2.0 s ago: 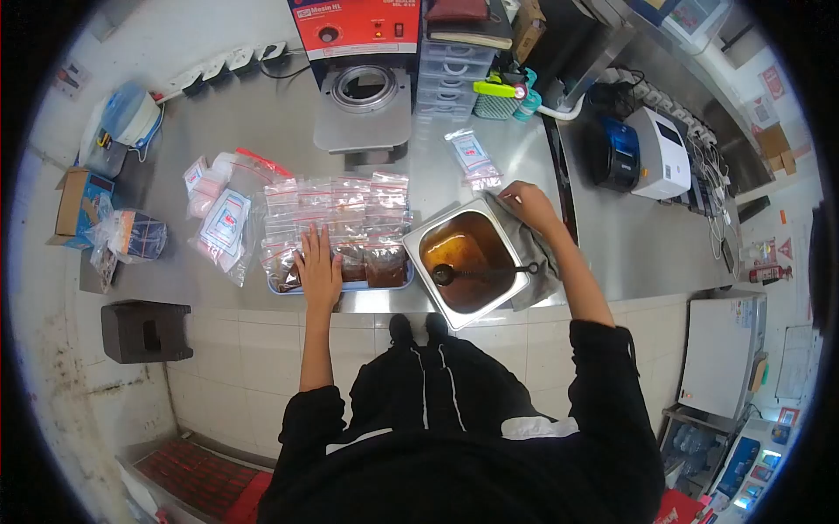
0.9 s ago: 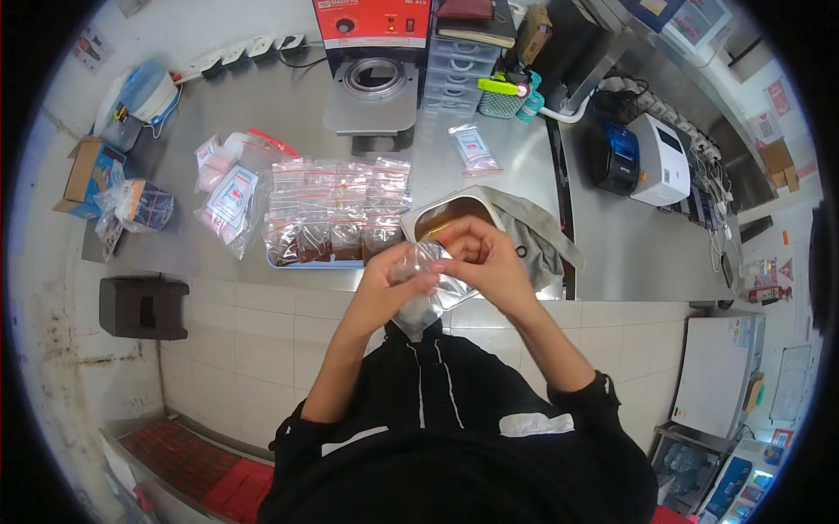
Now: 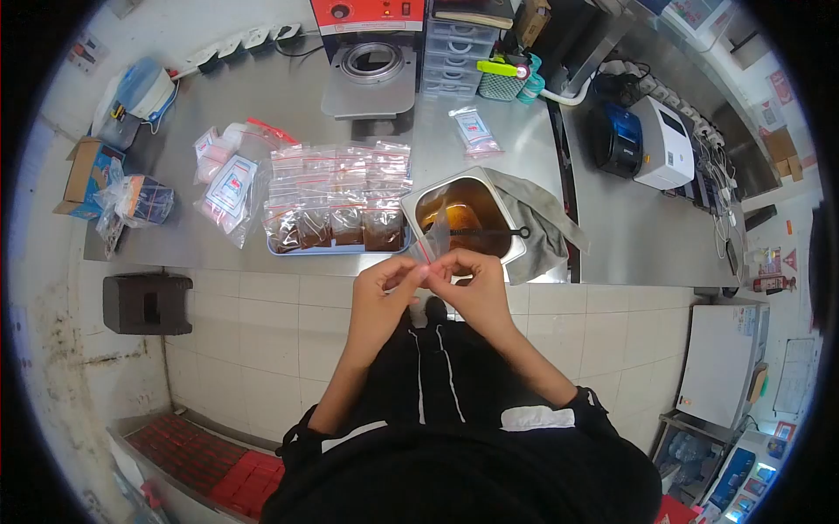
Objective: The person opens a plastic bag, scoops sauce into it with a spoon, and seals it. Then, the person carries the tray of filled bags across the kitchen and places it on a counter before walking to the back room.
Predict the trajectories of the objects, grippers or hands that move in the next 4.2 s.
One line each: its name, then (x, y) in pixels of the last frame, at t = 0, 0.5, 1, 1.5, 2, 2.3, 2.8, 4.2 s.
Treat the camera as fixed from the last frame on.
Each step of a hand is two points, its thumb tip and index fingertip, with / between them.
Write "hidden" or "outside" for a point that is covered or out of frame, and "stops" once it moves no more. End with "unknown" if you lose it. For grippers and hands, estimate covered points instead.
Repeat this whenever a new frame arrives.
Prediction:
small clear zip bag: (431, 245) (422, 270) (426, 269) (423, 275) (433, 294) (438, 304) (435, 290) (445, 287)
left hand: (422, 269)/(425, 271) (425, 271)/(428, 273) (432, 282)/(430, 292) (420, 286)/(413, 297) (421, 304)/(412, 289) (452, 325)/(452, 271) (440, 305)/(442, 259) (452, 301)/(451, 253)
right hand: (427, 276)/(430, 272) (429, 291)/(436, 263) (436, 287)/(435, 285) (429, 288)/(434, 300) (449, 290)/(464, 280) (441, 305)/(454, 288) (459, 293)/(472, 284) (447, 289)/(451, 278)

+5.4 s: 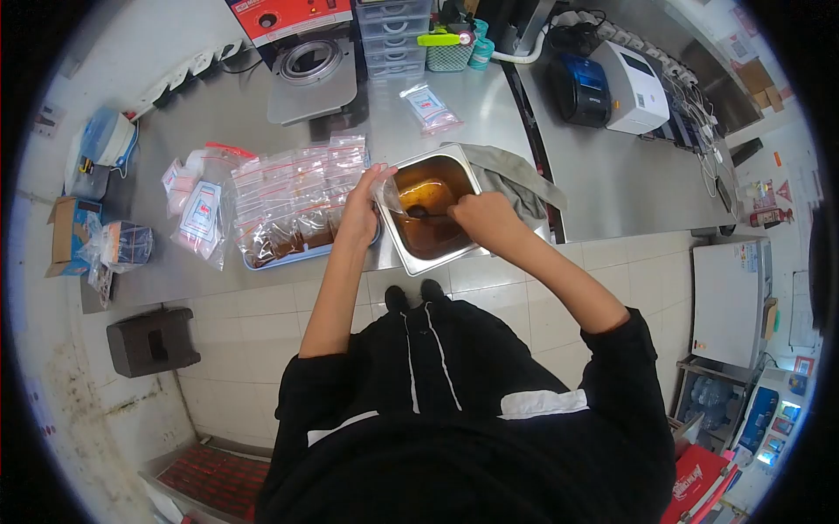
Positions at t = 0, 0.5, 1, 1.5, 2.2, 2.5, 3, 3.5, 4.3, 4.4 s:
black long-handled spoon: (443, 215) (456, 234) (459, 226) (471, 240) (477, 218) (477, 225) (486, 229) (476, 255) (483, 226) (490, 219)
square steel sauce pan: (431, 208) (440, 213) (454, 221) (456, 219) (456, 219) (460, 220) (469, 223) (475, 225) (437, 206) (446, 208)
small clear zip bag: (391, 198) (413, 194) (438, 199) (440, 194) (440, 197) (447, 198) (464, 200) (475, 193) (375, 177) (367, 174)
left hand: (374, 167)/(384, 167) (399, 162)/(410, 164) (437, 169)/(443, 169) (436, 167)/(441, 166) (439, 171)/(439, 169) (447, 173)/(445, 170) (473, 179)/(463, 173) (492, 174)/(476, 170) (357, 159)/(369, 154) (370, 163)/(351, 143)
right hand: (463, 220)/(467, 222) (480, 243)/(470, 239) (474, 224)/(471, 219) (495, 253)/(476, 240) (497, 245)/(487, 232) (494, 253)/(484, 227) (509, 240)/(506, 238) (493, 263)/(492, 261) (504, 243)/(506, 238) (510, 236)/(511, 233)

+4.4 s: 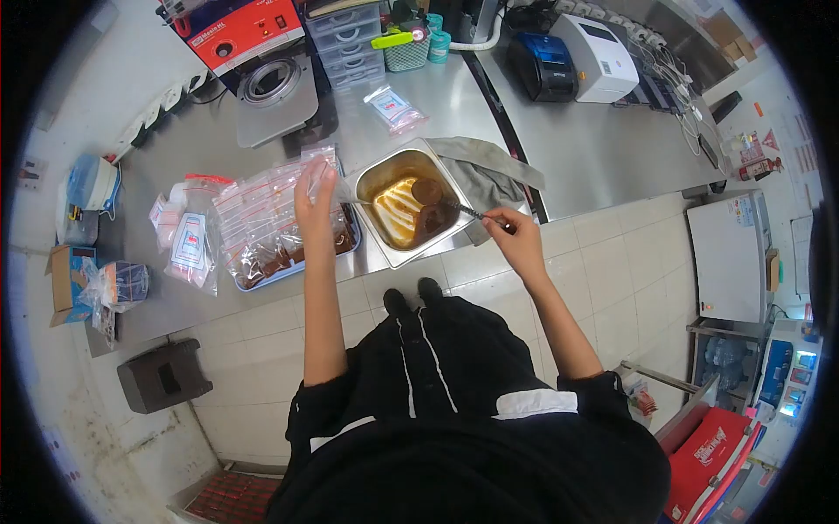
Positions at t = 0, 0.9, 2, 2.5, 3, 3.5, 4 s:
black long-handled spoon: (463, 208) (470, 167) (457, 160) (458, 163) (460, 162) (454, 158) (462, 158)
small clear zip bag: (333, 183) (399, 184) (404, 169) (400, 169) (390, 170) stops
left hand: (333, 172)/(315, 156) (417, 197)/(392, 165) (427, 174)/(397, 146) (425, 175)/(391, 144) (414, 179)/(384, 147) stops
right hand: (486, 223)/(487, 219) (503, 187)/(505, 181) (517, 190)/(500, 170) (508, 193)/(495, 176) (490, 184)/(486, 167) (485, 185)/(479, 171) (487, 186)/(481, 175)

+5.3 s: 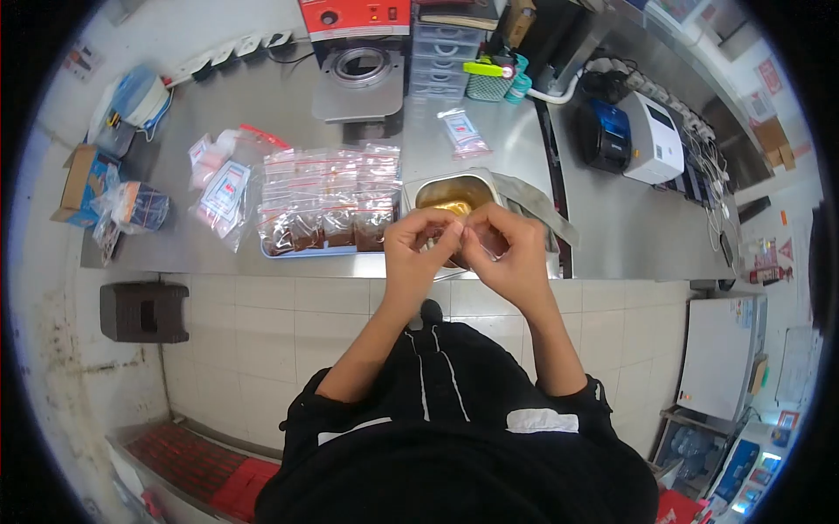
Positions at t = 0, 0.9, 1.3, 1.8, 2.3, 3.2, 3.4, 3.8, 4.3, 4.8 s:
small clear zip bag: (459, 240) (336, 233) (343, 227) stops
small clear zip bag: hidden hidden hidden hidden hidden hidden hidden (492, 148) (436, 240) (427, 273)
labelled pack of small zip bags: (463, 134) (463, 134) (463, 134) (460, 127) (475, 119) (485, 123) (489, 127) (487, 135) (487, 143) (487, 143)
left hand: (456, 227)/(458, 218) (328, 220)/(325, 219) (360, 229)/(347, 204) (315, 270)/(284, 253) (376, 263)/(351, 235) (359, 286)/(346, 267) (359, 288)/(349, 270) (365, 273)/(364, 256) (431, 271)/(426, 271) (403, 299)/(408, 295)
right hand: (463, 233)/(476, 235) (538, 218)/(536, 224) (495, 165)/(495, 161) (479, 148)/(478, 145) (482, 150)/(481, 142) (485, 148)/(485, 144) (486, 151)/(489, 151) (509, 138)/(504, 137) (447, 267)/(444, 262) (411, 308)/(413, 305)

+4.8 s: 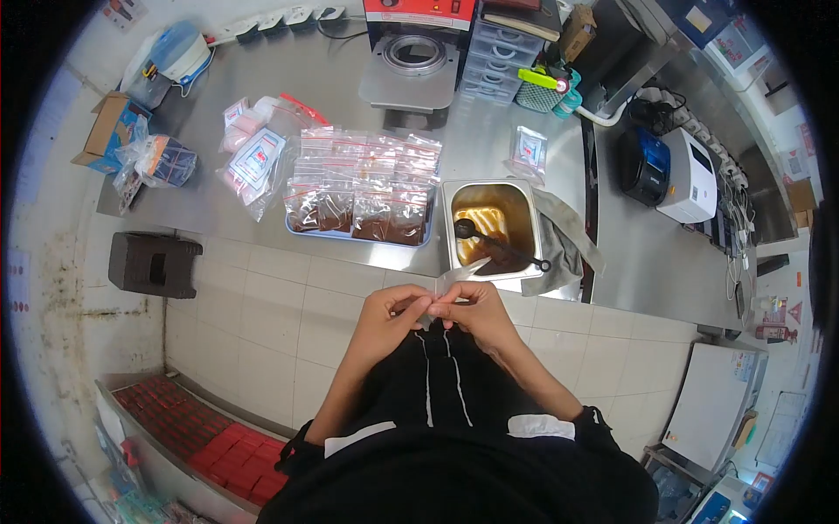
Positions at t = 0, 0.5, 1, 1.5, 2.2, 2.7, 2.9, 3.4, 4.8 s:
black long-handled spoon: (499, 245) (499, 245) (499, 245) (499, 245) (499, 245) (495, 237) (496, 243) (517, 261) (531, 280)
square steel sauce pan: (492, 231) (492, 231) (492, 231) (492, 231) (492, 231) (487, 230) (493, 231) (514, 246) (526, 263)
small clear zip bag: (456, 279) (454, 279) (452, 298) (455, 303) (443, 279) (460, 205) (473, 206) (518, 221) (539, 246)
left hand: (428, 302)/(433, 298) (433, 283)/(450, 297) (461, 316)/(460, 284) (470, 330)/(479, 268) (455, 285)/(455, 248) (439, 177)/(449, 180) (471, 182)/(477, 189) (527, 209)/(520, 197) (553, 246)/(546, 221)
right hand: (434, 311)/(436, 309) (446, 290)/(441, 302) (468, 290)/(483, 283) (465, 307)/(479, 290) (495, 270)/(509, 263) (516, 238)/(517, 237) (515, 251)/(512, 247) (544, 286)/(537, 271) (545, 310)/(543, 288)

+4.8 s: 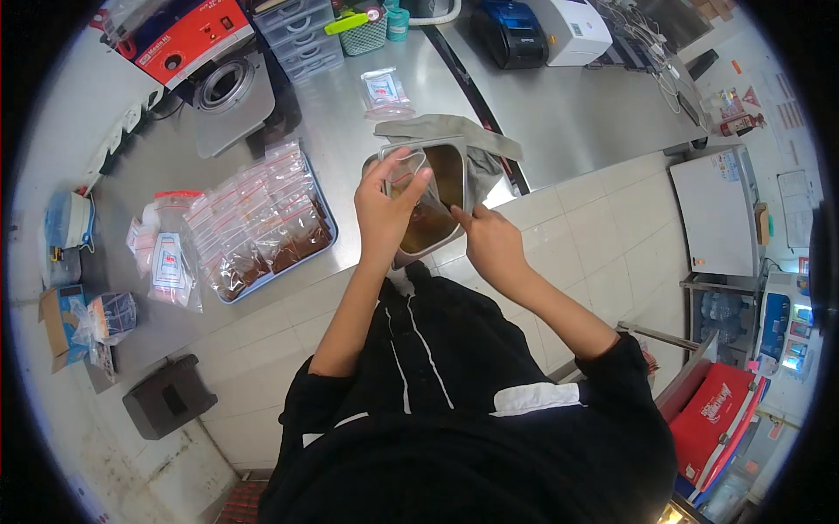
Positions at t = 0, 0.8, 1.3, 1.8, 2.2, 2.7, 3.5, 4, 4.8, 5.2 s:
black long-handled spoon: (443, 211) (447, 224) (439, 215) (444, 204) (444, 181) (437, 155) (425, 150) (428, 147) (432, 164) (426, 188)
square steel sauce pan: (422, 200) (421, 197) (420, 187) (388, 190) stops
small clear zip bag: (414, 179) (442, 158) (406, 151) (338, 170) (332, 177) (379, 165) (375, 152) (376, 154) (315, 196) (316, 195)
left hand: (428, 171)/(409, 150) (457, 151)/(437, 136) (415, 132)/(402, 128) (307, 155)/(325, 151) (356, 182)/(313, 152) (396, 171)/(369, 146) (398, 157)/(370, 132) (400, 158)/(371, 128) (313, 178)/(298, 159) (328, 180)/(316, 172)
right hand: (475, 232)/(459, 212) (468, 228)/(458, 221) (467, 228)/(454, 221) (472, 220)/(461, 211) (478, 204)/(469, 193) (477, 184)/(467, 163) (485, 181)/(460, 155) (480, 180)/(462, 154) (460, 190)/(453, 177) (461, 194)/(446, 186)

